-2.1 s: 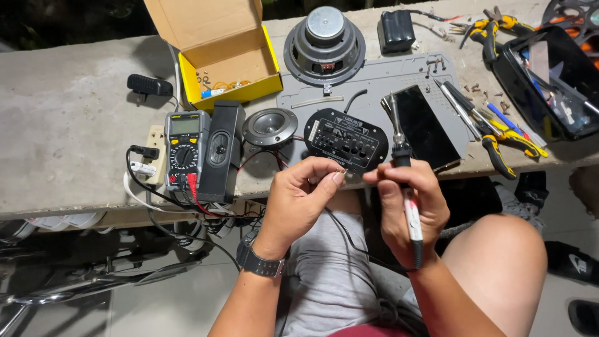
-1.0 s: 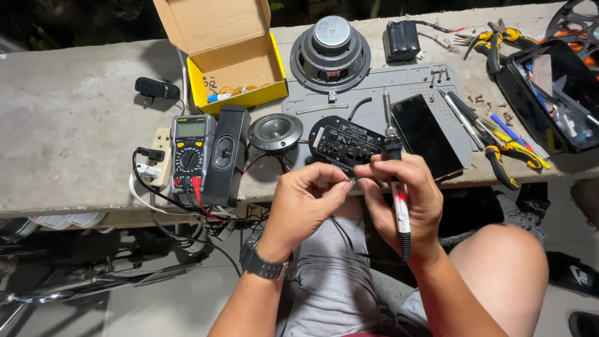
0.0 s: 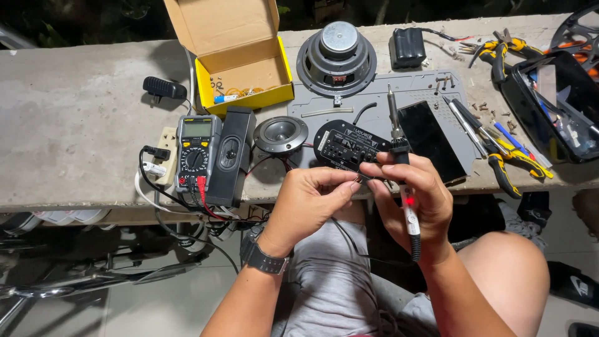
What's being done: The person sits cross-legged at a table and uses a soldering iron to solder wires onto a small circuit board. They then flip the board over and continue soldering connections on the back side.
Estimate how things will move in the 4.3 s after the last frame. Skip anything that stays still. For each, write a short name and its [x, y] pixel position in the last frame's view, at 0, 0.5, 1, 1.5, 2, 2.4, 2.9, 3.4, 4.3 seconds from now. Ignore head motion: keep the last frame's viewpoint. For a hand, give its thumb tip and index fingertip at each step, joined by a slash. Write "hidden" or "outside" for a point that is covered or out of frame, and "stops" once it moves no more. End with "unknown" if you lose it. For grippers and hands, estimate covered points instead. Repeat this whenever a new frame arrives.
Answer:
soldering iron: [403, 174] [401, 172] [405, 169] [404, 175] [406, 182] [405, 194] [423, 222] [415, 221] [402, 222]
black cable with thin stripped wires: [360, 180] [360, 177] [358, 177] [357, 175] [355, 175] [352, 175] [348, 179] [346, 181] [348, 168]
piece of silver solder wire: hidden hidden [345, 185] [343, 186] [349, 172] [349, 170] [341, 164] [337, 163] [345, 164]
left hand: [352, 188]/[356, 176] [354, 179]/[360, 169] [356, 186]/[358, 170] [352, 184]/[349, 180] [343, 172]/[348, 175] [344, 173]/[346, 173] [335, 169]/[337, 171] [332, 167]/[333, 167] [337, 164]/[346, 165]
right hand: [371, 179]/[384, 167] [367, 180]/[378, 167] [372, 173]/[387, 163] [367, 176]/[382, 167] [374, 181]/[387, 175] [389, 193]/[386, 180] [410, 230]/[421, 204] [402, 229]/[415, 203] [389, 228]/[402, 204]

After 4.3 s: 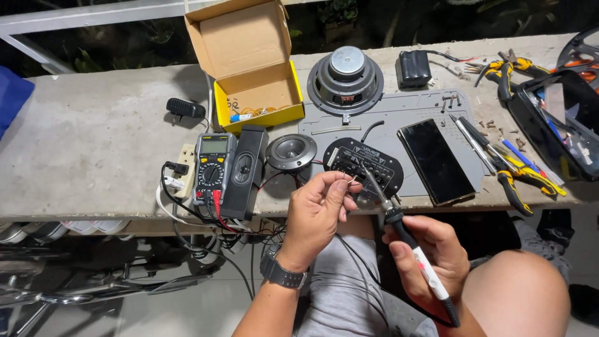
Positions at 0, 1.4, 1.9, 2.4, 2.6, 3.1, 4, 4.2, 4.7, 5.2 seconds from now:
soldering iron: [407, 238] [401, 177] [390, 192] [383, 187] [387, 184] [392, 175] [420, 214] [421, 238] [415, 246] [412, 244]
piece of silver solder wire: [351, 181] [335, 201] [336, 189] [336, 179] [338, 178] [336, 194] [325, 189] stops
left hand: [343, 182]/[352, 182] [355, 191]/[358, 189] [348, 186]/[353, 185] [347, 187]/[351, 181] [347, 186]/[352, 180] [356, 190]/[358, 184] [345, 185]/[345, 184] [344, 183]/[344, 182] stops
right hand: [395, 244]/[407, 221] [371, 185]/[380, 163] [364, 201]/[361, 189] [364, 194]/[357, 189] [364, 187]/[357, 183] [365, 182]/[367, 168] [408, 219]/[424, 192] [415, 251]/[419, 217] [407, 250]/[409, 225] [401, 247]/[405, 223]

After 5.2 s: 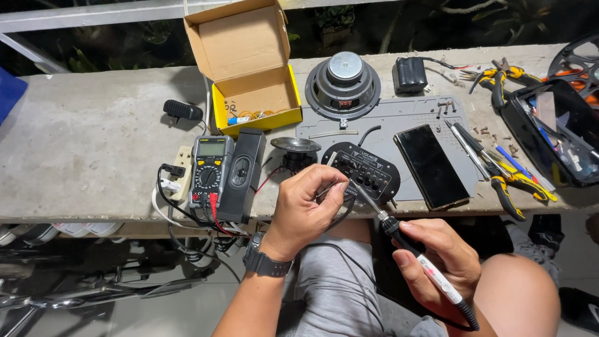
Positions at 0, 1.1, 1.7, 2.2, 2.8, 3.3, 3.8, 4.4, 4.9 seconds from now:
soldering iron: [410, 248] [421, 244] [418, 218] [367, 181] [371, 176] [387, 172] [403, 169] [394, 180] [396, 171]
black cable with thin stripped wires: [352, 198] [351, 199] [348, 201] [331, 198] [334, 193] [346, 192] [351, 196] [352, 194] [354, 192]
piece of silver solder wire: [325, 191] [325, 189] [329, 171] [325, 171] [320, 176] [335, 179] [349, 185] [350, 181] [352, 178]
left hand: [343, 183]/[345, 183] [342, 183]/[344, 183] [327, 174]/[327, 171] [326, 170]/[326, 167] [310, 168]/[319, 160] [327, 171]/[328, 152] [339, 171]/[338, 153] [348, 189]/[349, 164] [349, 184]/[350, 173]
right hand: [400, 251]/[403, 227] [410, 251]/[419, 224] [412, 237]/[405, 206] [340, 188]/[357, 162] [343, 183]/[362, 157] [361, 177]/[377, 153] [377, 175]/[389, 152] [364, 187]/[385, 161] [363, 178]/[387, 153]

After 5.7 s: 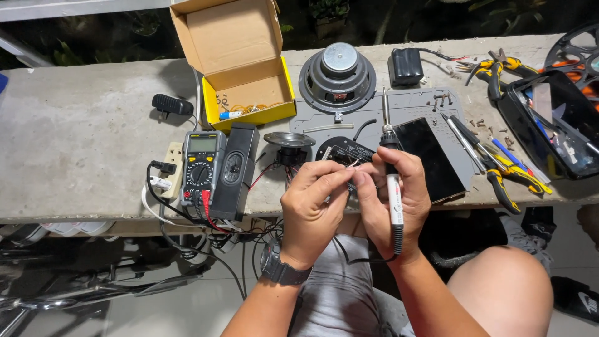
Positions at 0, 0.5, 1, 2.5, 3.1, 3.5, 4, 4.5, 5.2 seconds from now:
soldering iron: [391, 168] [390, 164] [391, 157] [381, 147] [401, 171] [415, 240] [403, 238] [400, 238] [399, 241]
piece of silver solder wire: [352, 166] [350, 167] [346, 163] [340, 162] [340, 159] [342, 162] [346, 163] stops
left hand: [343, 176]/[356, 172] [346, 169]/[355, 158] [346, 165]/[348, 164] [341, 163]/[342, 155] [336, 162]/[341, 156] [335, 163]/[342, 159] [339, 166]/[345, 161] [341, 167]/[346, 163] [343, 167]/[348, 164]
right hand: [362, 173]/[383, 148] [361, 172]/[383, 145] [362, 166]/[384, 140] [350, 158]/[370, 129] [394, 171]/[401, 147] [407, 249]/[417, 220] [394, 246]/[402, 220] [389, 244]/[401, 220] [386, 242]/[389, 227]

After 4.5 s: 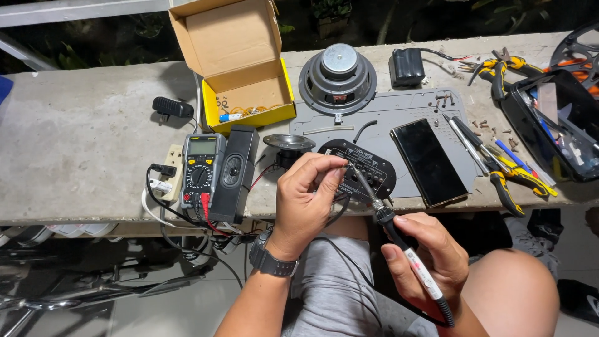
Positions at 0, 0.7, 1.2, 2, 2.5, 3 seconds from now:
soldering iron: [400, 241] [399, 244] [399, 244] [414, 202] [356, 180] [349, 185]
black cable with thin stripped wires: [346, 196] [348, 196] [347, 195] [346, 196] [319, 186] [313, 193]
piece of silver solder wire: [346, 165] [349, 166] [349, 166] [337, 167] [317, 176] [304, 189]
left hand: [340, 168]/[345, 164] [342, 168]/[347, 165] [342, 168]/[347, 164] [334, 170]/[337, 167] [319, 178]/[320, 170] [313, 190]/[310, 171]
right hand: [388, 246]/[400, 222] [385, 244]/[389, 229] [385, 244]/[390, 228] [374, 200]/[393, 184] [327, 189]/[339, 161] [320, 194]/[331, 166]

